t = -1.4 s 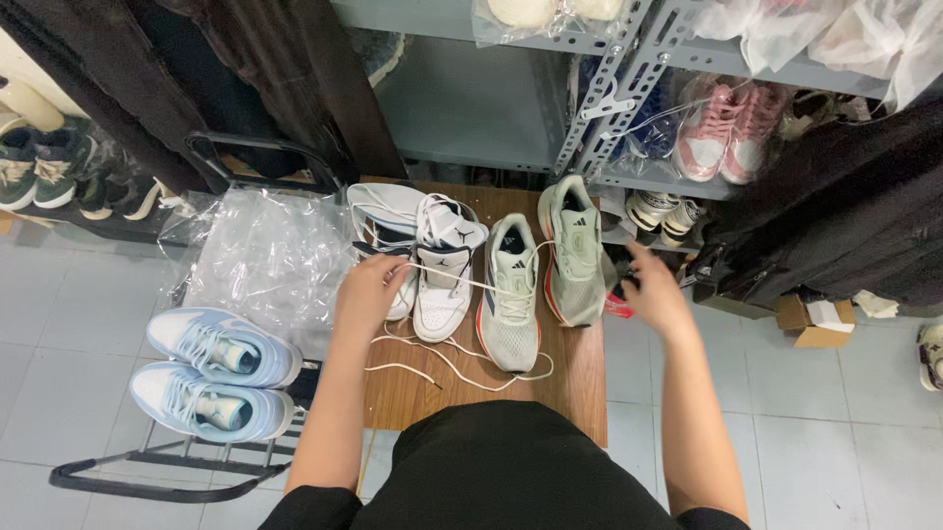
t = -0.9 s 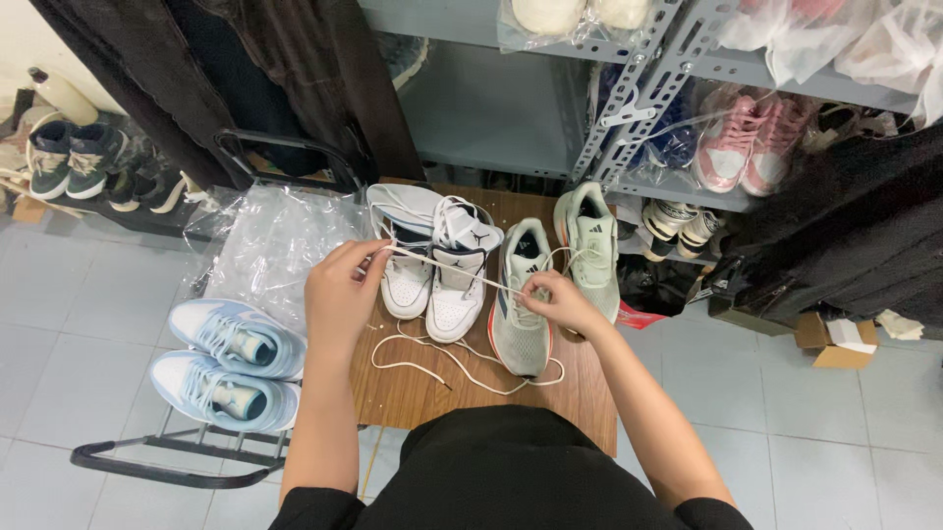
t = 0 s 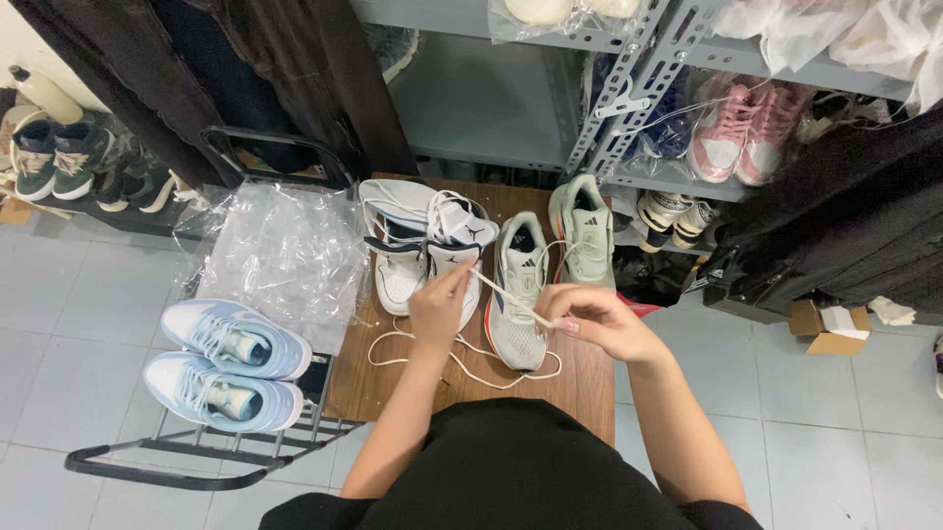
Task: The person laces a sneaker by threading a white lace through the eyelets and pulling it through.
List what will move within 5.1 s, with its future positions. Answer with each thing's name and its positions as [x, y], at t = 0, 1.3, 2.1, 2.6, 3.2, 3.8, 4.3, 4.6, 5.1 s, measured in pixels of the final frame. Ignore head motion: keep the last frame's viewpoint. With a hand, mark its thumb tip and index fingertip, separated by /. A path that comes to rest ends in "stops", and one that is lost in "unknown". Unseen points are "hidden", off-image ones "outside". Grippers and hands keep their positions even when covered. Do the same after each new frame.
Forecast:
white shoelace: [513, 299] [498, 306] [503, 303] [533, 274] [625, 280] [538, 286] [528, 307] stops
left hand: [468, 273]/[471, 260] [504, 291]/[504, 289] [503, 286]/[503, 284] [509, 288]/[511, 279] [511, 291]/[513, 281] [513, 278]/[518, 258] [530, 261]/[525, 253] [531, 266]/[527, 261] [526, 255]/[528, 253]
right hand: [559, 327]/[555, 332] [519, 295]/[517, 287] [516, 292]/[517, 285] [592, 263]/[592, 262] [820, 308]/[812, 299] [649, 352]/[637, 338] [524, 335]/[534, 330] [512, 363]/[525, 366] [504, 379]/[537, 346]

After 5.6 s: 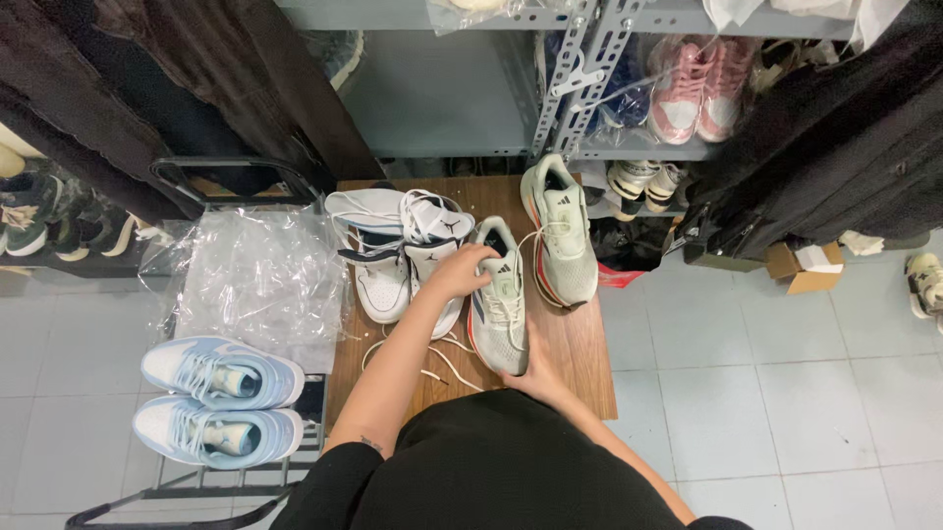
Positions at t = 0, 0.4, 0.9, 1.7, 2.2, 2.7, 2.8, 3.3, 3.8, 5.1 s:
white shoelace: [507, 305] [507, 305] [506, 309] [498, 307] [527, 296] [513, 294] [508, 290] [483, 276] [499, 275] [530, 302]
left hand: [488, 278]/[496, 260] [512, 282]/[512, 255] [502, 262]/[506, 250] [486, 295]/[488, 286] [523, 290]/[516, 286] [504, 264]/[513, 267] [489, 257]/[499, 261] [383, 232]/[391, 249] [356, 236]/[369, 230] [465, 277]/[474, 275]
right hand: [499, 374]/[529, 314] [499, 365]/[527, 317] [515, 296]/[522, 289] [510, 296]/[515, 293] [545, 296]/[544, 294] [516, 306]/[519, 293] [512, 304]/[514, 294] [528, 301]/[530, 301] [605, 292]/[602, 305] [604, 317]/[605, 323]

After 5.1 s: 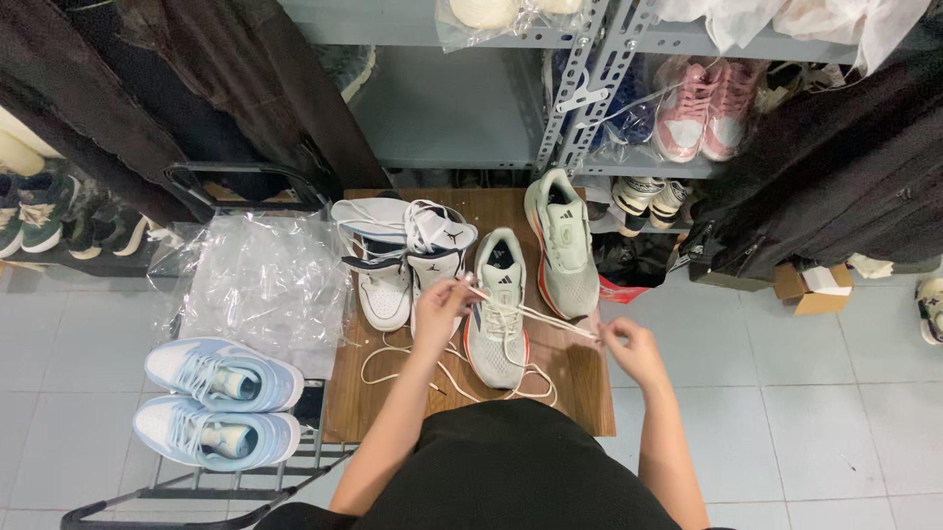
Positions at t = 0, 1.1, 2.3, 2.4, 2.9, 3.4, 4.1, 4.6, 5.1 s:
white shoelace: [523, 311] [510, 315] stops
left hand: [464, 285]/[473, 283] [492, 298]/[492, 260] [496, 306]/[505, 271] stops
right hand: [604, 327]/[604, 333] [530, 310]/[526, 304] [522, 303]/[522, 300] [520, 303]/[521, 300] [517, 304]/[516, 303] stops

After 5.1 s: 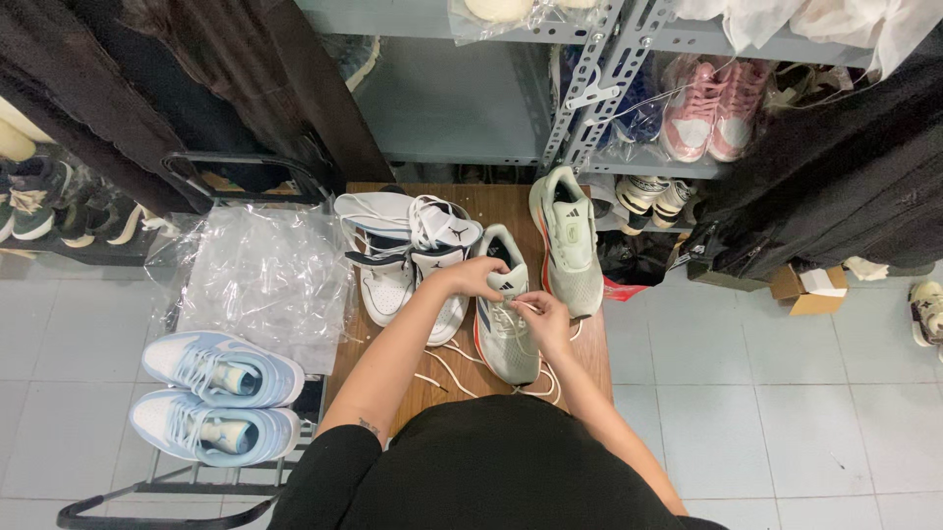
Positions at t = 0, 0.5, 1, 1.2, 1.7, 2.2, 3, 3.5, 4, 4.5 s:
white shoelace: [507, 311] [505, 310] [506, 308] [506, 308] [503, 312] [507, 310] [406, 287] [479, 305] [489, 309] [569, 303]
left hand: [499, 300]/[506, 274] [498, 300]/[504, 274] [501, 295]/[505, 273] [503, 288]/[505, 272] [502, 284]/[499, 262] [499, 305]/[494, 301] [155, 260]/[163, 254] [454, 305]/[451, 285] [460, 298]/[458, 292] [547, 323]/[561, 313]
right hand: [515, 304]/[516, 301] [518, 301]/[519, 298] [517, 302]/[519, 299] [520, 302]/[522, 297] [512, 306]/[515, 301] [520, 299]/[516, 299] [500, 346]/[535, 307] [487, 350]/[522, 308] [512, 335]/[515, 338] [622, 293]/[611, 319]

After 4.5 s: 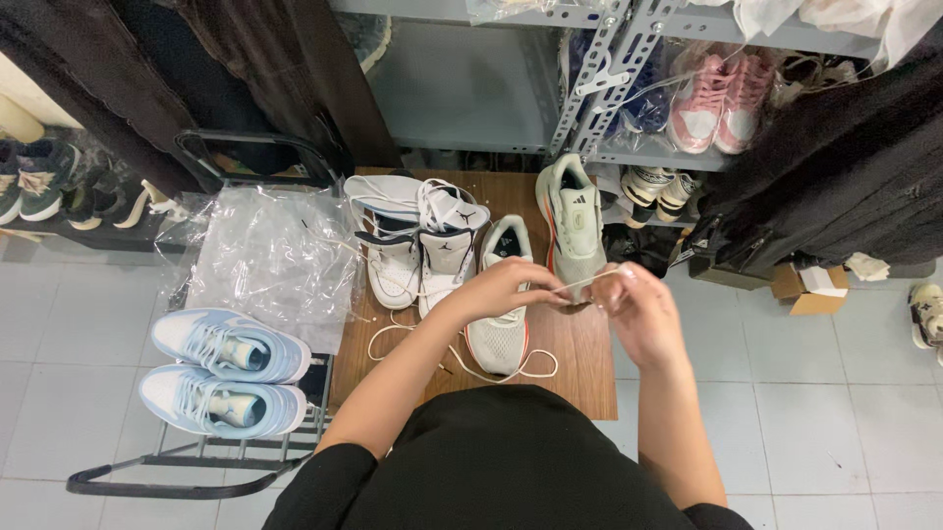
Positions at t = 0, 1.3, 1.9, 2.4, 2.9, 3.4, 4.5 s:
white shoelace: [578, 284] [387, 294] [397, 310] [475, 289] [491, 290] stops
left hand: [555, 303]/[569, 294] [200, 313]/[219, 301] [198, 363]/[216, 358] [463, 295]/[456, 291] [493, 289]/[489, 288] stops
right hand: [631, 274]/[619, 300] [497, 264]/[507, 257] stops

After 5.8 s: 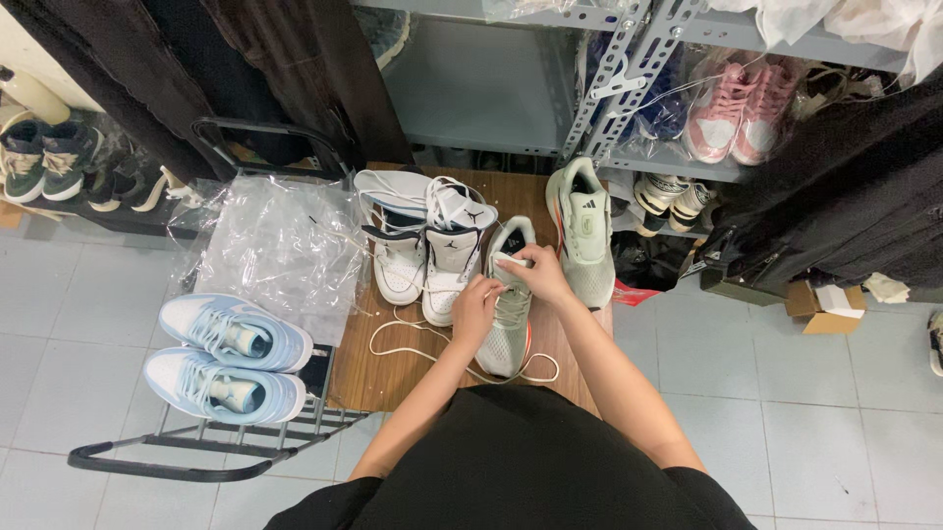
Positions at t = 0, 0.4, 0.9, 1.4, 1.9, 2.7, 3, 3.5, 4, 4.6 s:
white shoelace: [504, 296] [505, 296] [497, 294] [497, 295] [496, 294] [508, 297] [509, 298] [546, 289] [533, 290] [518, 289]
left hand: [500, 288]/[499, 287] [499, 289]/[498, 288] [500, 290]/[499, 288] [504, 290]/[504, 289] [510, 292]/[511, 293] [511, 295]/[513, 296] [510, 295]/[512, 295] [493, 287]/[484, 278] [484, 291]/[480, 292] [478, 281]/[473, 280]
right hand: [501, 265]/[510, 265] [500, 266]/[508, 265] [501, 264]/[509, 264] [500, 264]/[509, 264] [515, 260]/[526, 255] [526, 299]/[527, 301] [520, 300]/[526, 299] [669, 276]/[659, 276] [654, 255]/[663, 247] [566, 289]/[570, 292]

